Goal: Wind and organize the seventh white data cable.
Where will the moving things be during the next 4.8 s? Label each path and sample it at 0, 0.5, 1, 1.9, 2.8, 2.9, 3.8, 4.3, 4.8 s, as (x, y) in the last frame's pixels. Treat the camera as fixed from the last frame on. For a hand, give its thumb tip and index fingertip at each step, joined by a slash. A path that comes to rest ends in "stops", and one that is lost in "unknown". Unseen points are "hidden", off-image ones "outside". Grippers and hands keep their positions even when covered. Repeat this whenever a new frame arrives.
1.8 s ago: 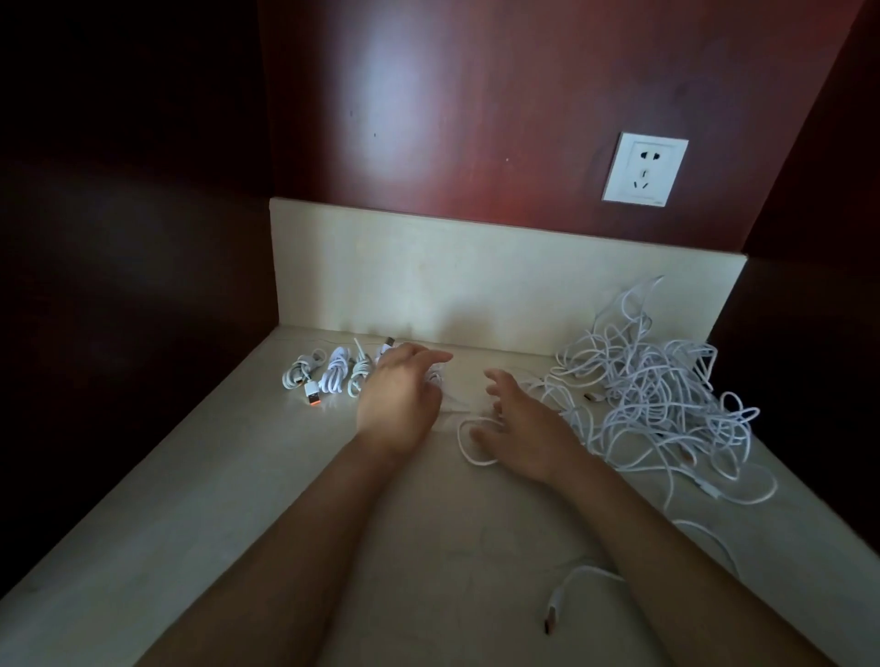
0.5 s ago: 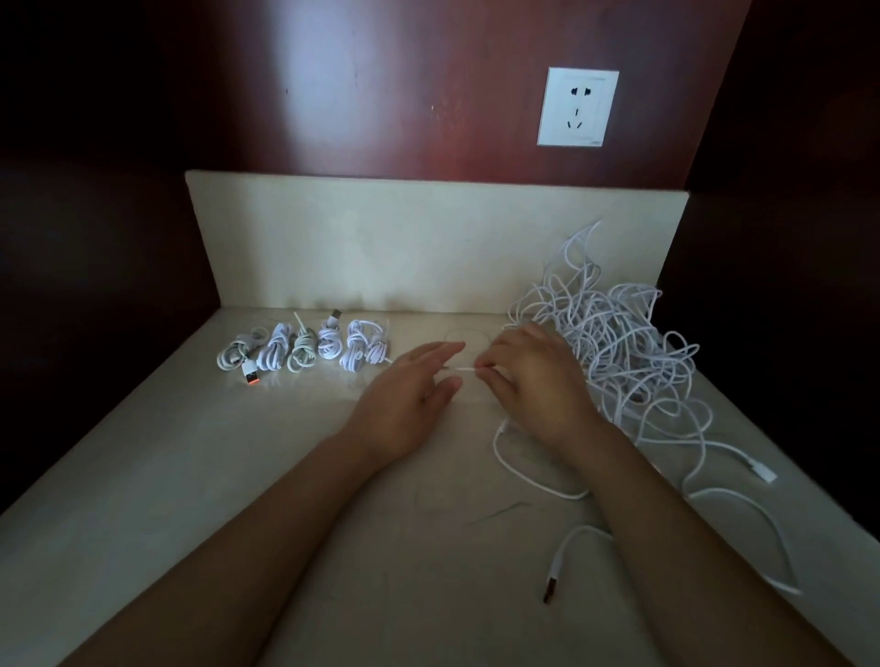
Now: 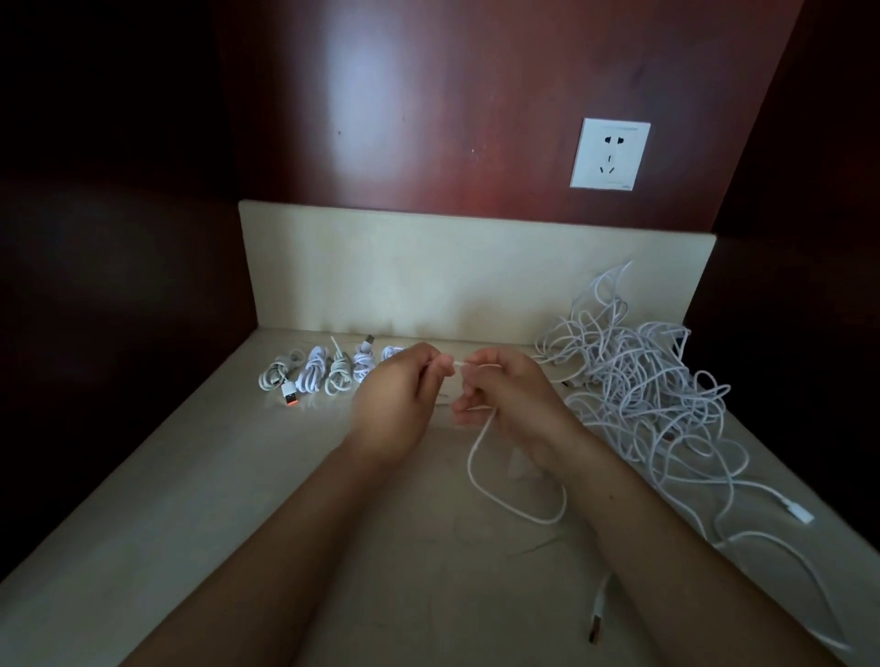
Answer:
white data cable: (481, 433) (453, 380) (461, 366) (399, 413) (446, 412) (449, 401) (434, 365) (402, 354) (367, 399)
left hand: (443, 355)/(444, 372) (438, 384)/(451, 399) (447, 365)/(458, 386) (356, 330)/(391, 347) (459, 370)/(450, 421) (467, 383)/(442, 417) (455, 358)/(474, 373) (407, 343)/(435, 350) (342, 338)/(337, 351)
right hand: (461, 368)/(462, 363) (484, 367)/(472, 379) (478, 373)/(462, 364) (433, 439)/(439, 448) (461, 385)/(464, 383) (468, 382)/(465, 380) (459, 378)/(465, 394) (448, 391)/(437, 379) (419, 428)/(430, 444)

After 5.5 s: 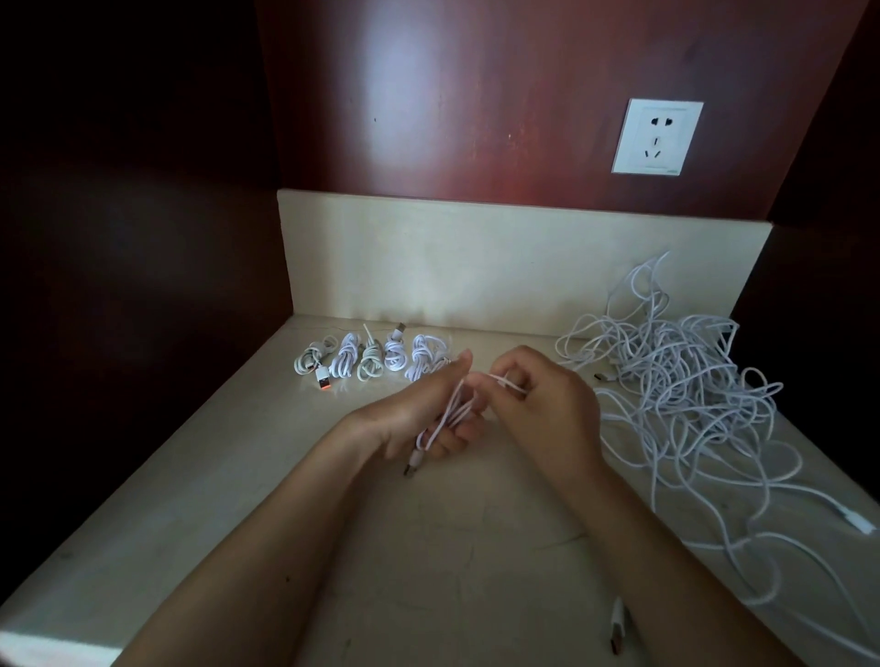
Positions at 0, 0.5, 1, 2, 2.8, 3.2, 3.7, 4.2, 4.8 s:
white data cable: (454, 408) (467, 362) (415, 364) (459, 404) (422, 377) (379, 358) (453, 404) (456, 367) (379, 355)
left hand: (469, 346)/(472, 412) (468, 343)/(474, 400) (389, 312)/(413, 336) (501, 373)/(464, 409) (397, 321)/(422, 345) (370, 302)/(386, 344) (467, 343)/(473, 416) (464, 337)/(470, 393) (367, 304)/(392, 336)
right hand: (473, 374)/(494, 384) (500, 372)/(504, 375) (461, 403)/(463, 409) (496, 367)/(492, 363) (459, 403)/(453, 405) (445, 418)/(453, 427) (468, 376)/(492, 383) (491, 368)/(489, 373) (443, 413)/(452, 430)

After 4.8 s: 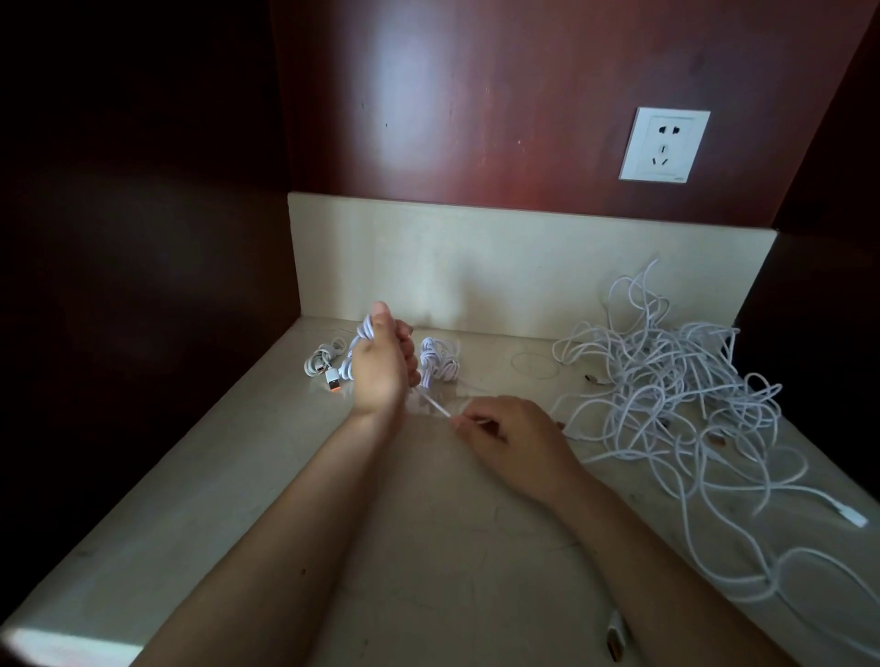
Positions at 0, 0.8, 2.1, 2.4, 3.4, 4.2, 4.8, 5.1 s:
white data cable: (392, 358) (453, 416) (442, 364) (453, 362) (488, 399) (511, 378) (507, 387) (477, 355)
left hand: (380, 306)/(405, 338) (505, 371)/(477, 417) (462, 335)/(471, 375) (473, 339)/(490, 372) (494, 433)/(507, 430) (535, 398)/(499, 377) (491, 343)/(473, 374) (454, 312)/(439, 347)
right hand: (455, 416)/(463, 432) (495, 376)/(483, 375) (491, 402)/(476, 387) (481, 411)/(470, 370) (479, 392)/(466, 374) (513, 348)/(519, 356) (516, 354)/(504, 367) (480, 386)/(461, 404)

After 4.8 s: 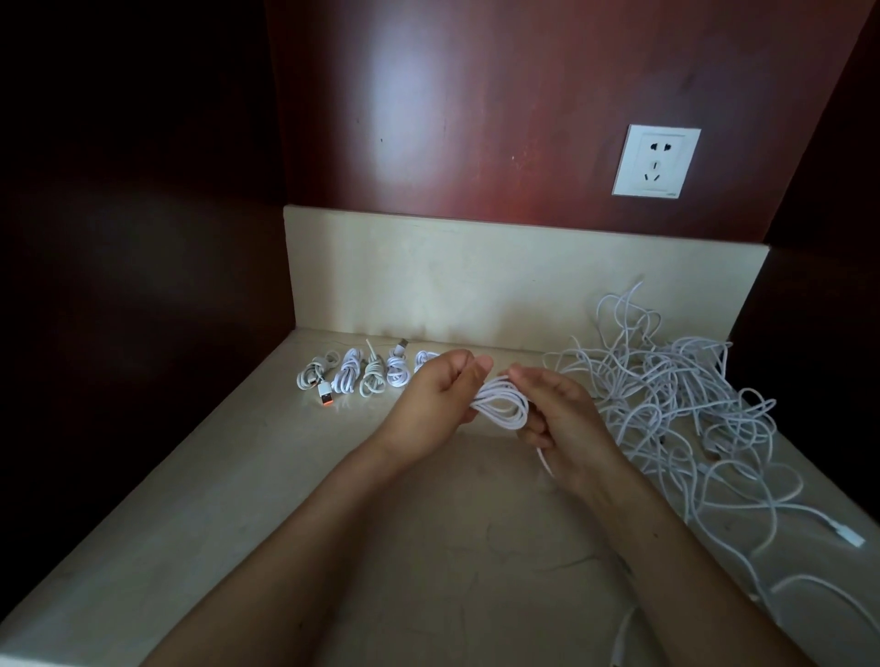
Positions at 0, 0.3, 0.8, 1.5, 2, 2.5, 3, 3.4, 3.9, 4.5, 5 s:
white data cable: (499, 403) (468, 371) (497, 414) (498, 413) (465, 378) (491, 411) (461, 376) (493, 417) (467, 392) (487, 405) (486, 376)
left hand: (483, 358)/(465, 390) (446, 327)/(431, 363) (492, 368)/(460, 400) (493, 358)/(463, 394) (450, 328)/(429, 371) (484, 354)/(456, 397) (441, 327)/(426, 367) (491, 361)/(460, 399) (453, 344)/(434, 376) (471, 341)/(464, 386) (456, 335)/(485, 354)
right hand: (508, 369)/(496, 382) (472, 401)/(452, 419) (511, 372)/(502, 394) (505, 362)/(486, 376) (449, 414)/(452, 434) (498, 370)/(495, 386) (443, 424)/(450, 437) (502, 370)/(498, 387) (432, 434)/(452, 462) (491, 397)/(486, 396) (468, 391)/(460, 400)

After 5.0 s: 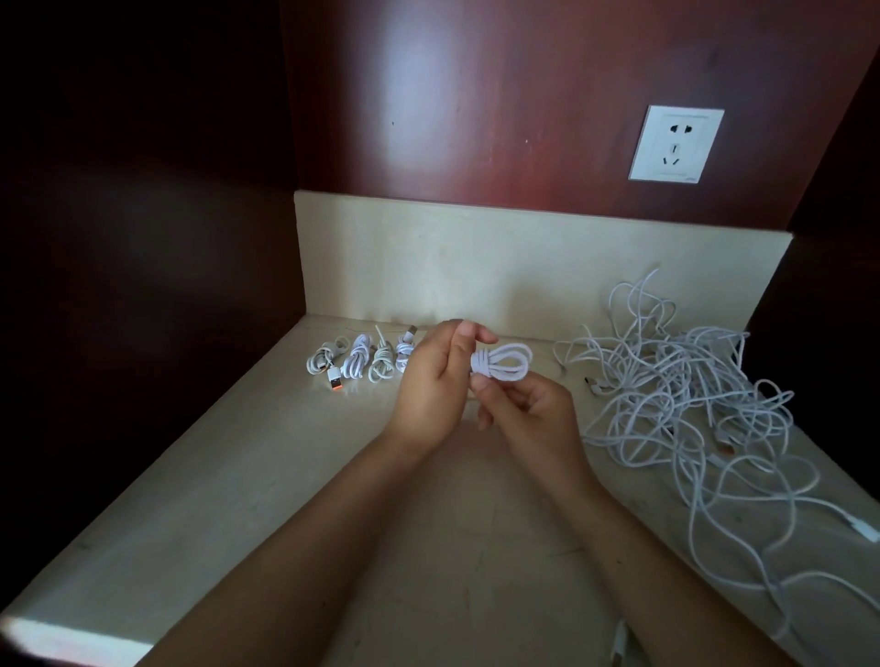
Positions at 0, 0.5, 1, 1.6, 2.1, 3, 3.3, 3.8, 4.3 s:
left hand: (465, 320)/(494, 340) (491, 344)/(496, 355) (494, 349)/(487, 345) (482, 349)/(476, 344) (486, 351)/(480, 332) (503, 365)/(509, 339) (502, 375)/(515, 358) (513, 399)/(512, 370) (505, 378)/(511, 359)
right hand: (476, 377)/(468, 386) (500, 367)/(493, 400) (492, 384)/(490, 380) (504, 371)/(494, 364) (503, 364)/(498, 369) (510, 368)/(507, 383) (505, 374)/(504, 396) (500, 381)/(504, 394) (516, 372)/(508, 365)

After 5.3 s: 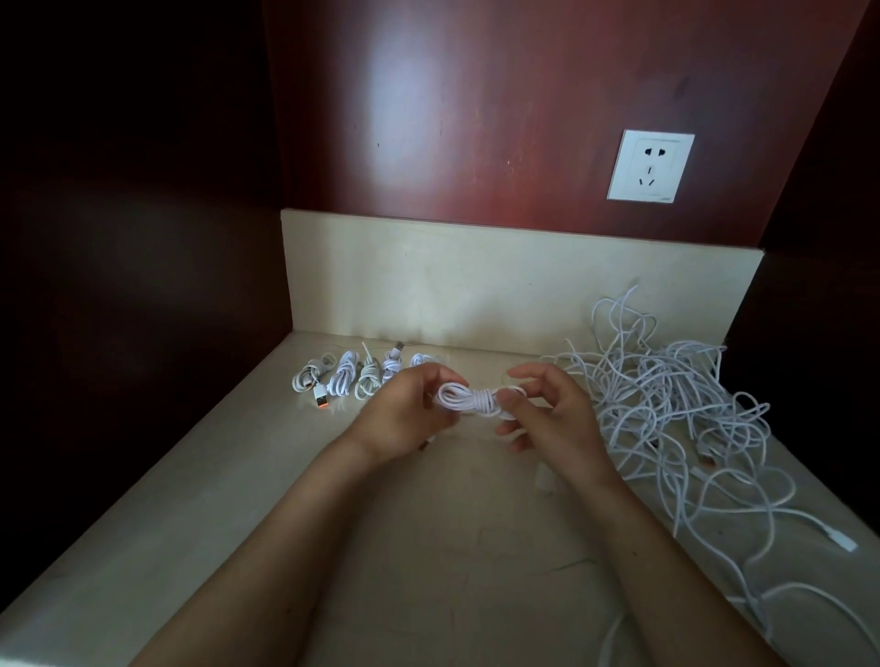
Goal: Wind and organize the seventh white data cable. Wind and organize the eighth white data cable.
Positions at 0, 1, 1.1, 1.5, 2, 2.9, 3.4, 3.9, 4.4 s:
white data cable: (477, 400) (465, 378) (462, 376) stops
white data cable: hidden hidden hidden hidden (588, 462) (547, 434) (442, 360) (468, 379) (459, 414)
left hand: (456, 412)/(465, 391) (460, 367)/(481, 359) (457, 366)/(478, 354) (465, 368)/(491, 354) (567, 447)/(580, 436) (513, 407)/(520, 420) (398, 347)/(417, 343) (443, 358)/(441, 398) (488, 382)/(469, 410)
right hand: (500, 393)/(506, 378) (470, 399)/(463, 395) (465, 392)/(457, 395) (510, 400)/(490, 393) (606, 457)/(590, 455) (599, 431)/(567, 414) (475, 395)/(476, 409) (502, 383)/(488, 393) (487, 386)/(473, 373)

